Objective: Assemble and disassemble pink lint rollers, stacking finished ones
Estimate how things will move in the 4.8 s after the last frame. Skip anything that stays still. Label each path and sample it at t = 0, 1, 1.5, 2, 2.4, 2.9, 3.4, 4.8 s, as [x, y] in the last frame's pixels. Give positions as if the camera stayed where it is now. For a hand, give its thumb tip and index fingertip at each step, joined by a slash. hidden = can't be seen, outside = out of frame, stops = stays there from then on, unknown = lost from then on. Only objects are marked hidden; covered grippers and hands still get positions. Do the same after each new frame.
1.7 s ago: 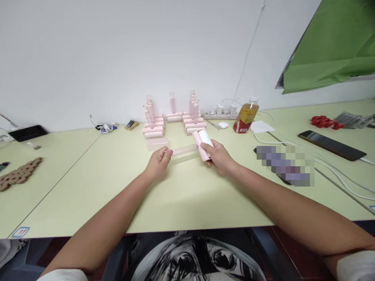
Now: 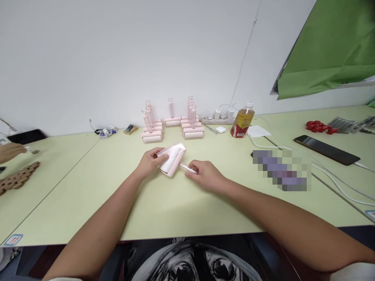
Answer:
pink lint roller: [176, 162] [176, 146] [174, 109] [175, 117] [173, 123] stops
translucent roller cover: [166, 153] [165, 149] [170, 114] [172, 122] [174, 128] stops
pink lint roller: [151, 135] [151, 135] [151, 135] [151, 135] [151, 135] [147, 136] [145, 145] [196, 143]
translucent roller cover: [152, 140] [152, 140] [152, 140] [152, 140] [152, 140] [147, 141] [147, 149] [195, 149]
left hand: [168, 153]/[168, 151] [162, 146]/[166, 148] [174, 159]/[175, 159] [175, 162]/[177, 163] [176, 163]/[177, 163] [175, 163]/[177, 163] [176, 163]/[177, 166] [154, 139]/[151, 129]
right hand: [186, 172]/[191, 174] [187, 140]/[191, 140] [181, 95]/[185, 91] [172, 109]/[174, 104] [168, 108]/[171, 102] [143, 130]/[147, 123] [141, 134]/[149, 130] [204, 143]/[200, 141]

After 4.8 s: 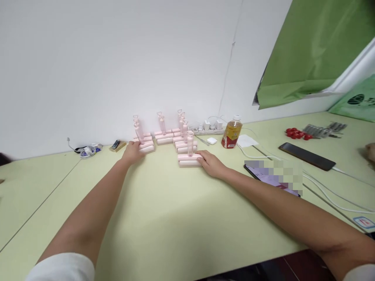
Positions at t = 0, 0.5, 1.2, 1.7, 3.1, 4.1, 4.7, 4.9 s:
pink lint roller frame: [145, 144] [158, 167] [183, 170] [173, 177] [172, 198] [180, 199] stops
translucent roller cover: [147, 149] [157, 179] [156, 170] [151, 170] [146, 181] stops
white adhesive roll: hidden hidden [174, 169] [166, 179] [173, 187] [171, 175] stops
clear roller handle tube: [139, 133] [165, 151] [203, 169] [194, 178] [176, 221] [183, 220] stops
pink handle cap with loop: [137, 123] [169, 143] [225, 174] [214, 183] [181, 256] [187, 254] stops
translucent roller cover: [190, 164] [193, 161] [197, 160] stops
left hand: [146, 155]/[142, 144] [154, 174]/[148, 157] [158, 168]/[156, 162] [148, 167]/[147, 157] [175, 192]/[178, 187] [171, 184]/[161, 170] [169, 177]/[156, 168] [170, 178]/[157, 170]
right hand: [198, 158]/[194, 155] [192, 161]/[189, 152] [198, 163]/[190, 163] [191, 180]/[181, 171] [178, 191]/[186, 182] [183, 180]/[184, 170] stops

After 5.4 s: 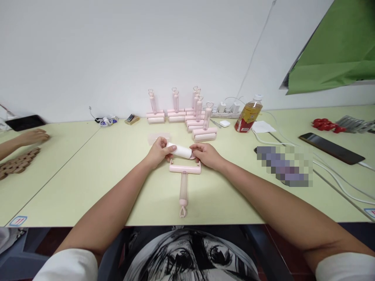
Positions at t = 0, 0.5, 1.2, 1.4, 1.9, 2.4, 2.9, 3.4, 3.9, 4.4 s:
white adhesive roll: [180, 151] [180, 150] [183, 149] [185, 146] [188, 143] [189, 142] [187, 143] [138, 128] [140, 131] [141, 132]
left hand: [177, 146]/[166, 144] [177, 146]/[168, 142] [176, 143]/[167, 143] [175, 143]/[168, 144] [170, 150]/[172, 145] [168, 159]/[167, 157] [173, 151]/[173, 143] [137, 122]/[124, 118] [147, 130]/[139, 121] [172, 155]/[177, 155]
right hand: [192, 154]/[188, 149] [189, 156]/[185, 151] [194, 151]/[188, 149] [195, 147]/[190, 148] [193, 147]/[188, 145] [195, 146]/[190, 144] [194, 146]/[189, 144] [191, 146]/[188, 148] [191, 149]/[187, 149] [191, 150]/[188, 149]

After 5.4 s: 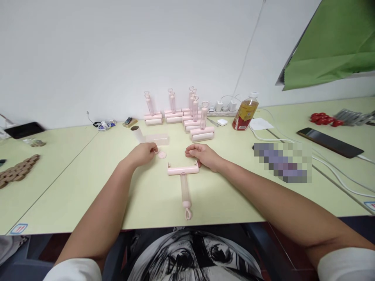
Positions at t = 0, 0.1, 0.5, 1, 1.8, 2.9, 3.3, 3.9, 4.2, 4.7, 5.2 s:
pink lint roller frame: [183, 170] [183, 170] [183, 170] [185, 175] [178, 157] [174, 159] [172, 159] [164, 149] [153, 130] [161, 147] [155, 147]
clear roller handle tube: [185, 188] [185, 188] [185, 188] [185, 196] [190, 157] [185, 160] [185, 159] [189, 150] [186, 155] [182, 159] [187, 156]
pink handle cap with loop: [187, 210] [187, 210] [187, 210] [188, 219] hidden hidden hidden hidden hidden hidden hidden
left hand: [155, 155]/[157, 153] [157, 156]/[159, 153] [161, 156]/[160, 157] [187, 175]/[181, 176] [180, 156]/[183, 156] [178, 162]/[181, 160] [178, 160]/[182, 158] [171, 151]/[170, 149] [153, 135]/[150, 136] [157, 146]/[156, 146] [184, 157]/[184, 152]
right hand: [189, 153]/[186, 151] [189, 153]/[187, 152] [187, 154]/[187, 152] [189, 152]/[188, 151] [188, 163]/[179, 156] [186, 166]/[179, 161] [186, 166]/[177, 159] [191, 156]/[186, 152] [190, 160]/[185, 155] [186, 165]/[181, 160] [187, 162]/[182, 149]

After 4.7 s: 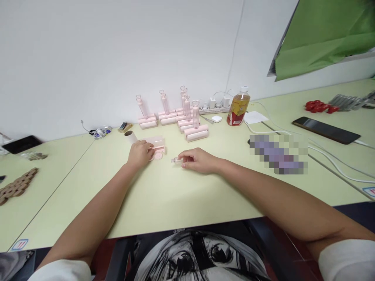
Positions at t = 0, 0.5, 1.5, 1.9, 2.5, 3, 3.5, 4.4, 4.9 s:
pink lint roller frame: [157, 149] [149, 151] stops
clear roller handle tube: [178, 160] [182, 157] [169, 162] [154, 147] [123, 148] [129, 143] [130, 143] [128, 148] [128, 148]
pink handle cap with loop: hidden hidden [188, 151] [186, 156] [163, 149] [159, 152] stops
translucent roller cover: [197, 135] [197, 135] [197, 135] [197, 135] [197, 135] [197, 135] [197, 135] [193, 140] [191, 140]
left hand: [153, 149]/[153, 149] [179, 158]/[179, 152] [178, 161]/[177, 160] [159, 153]/[159, 144] [126, 147]/[120, 141] [139, 145]/[132, 139] [139, 144]/[129, 137] [169, 150]/[164, 139] [170, 151]/[163, 134]
right hand: [182, 166]/[177, 161] [183, 163]/[178, 150] [188, 144]/[189, 160] [181, 157]/[186, 160] [165, 149]/[160, 150] [161, 154]/[159, 150] [166, 150]/[163, 143] [198, 143]/[199, 135] [197, 143]/[198, 135]

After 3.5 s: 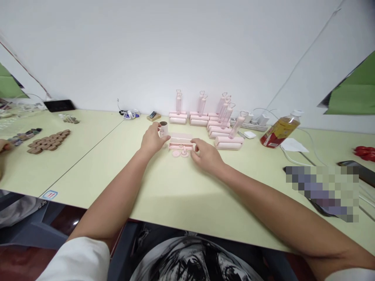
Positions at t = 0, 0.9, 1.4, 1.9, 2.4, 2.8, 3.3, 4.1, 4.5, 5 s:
pink lint roller: [230, 140] [221, 143] [220, 143] [219, 143] [217, 139] [199, 147] [164, 129] [201, 152] [204, 162] [205, 174]
translucent roller cover: [229, 145] [220, 149] [218, 148] [218, 148] [216, 147] [207, 156] [221, 141] [223, 145] stops
white adhesive roll: hidden hidden hidden hidden hidden hidden [172, 129] [210, 150] [207, 153] [203, 163]
left hand: [167, 136]/[160, 127] [196, 150]/[193, 138] [195, 152]/[191, 133] [191, 153]/[190, 135] [197, 135]/[192, 122] [201, 145]/[198, 147] [156, 121]/[162, 126] [206, 154]/[198, 151] [197, 146]/[194, 143] [201, 163]/[191, 157]
right hand: [194, 150]/[192, 142] [225, 152]/[228, 145] [224, 152]/[226, 145] [223, 152]/[226, 144] [221, 151]/[223, 140] [208, 158]/[206, 144] [224, 150]/[226, 135] [210, 149]/[205, 149] [208, 156]/[204, 155] [206, 165]/[202, 167]

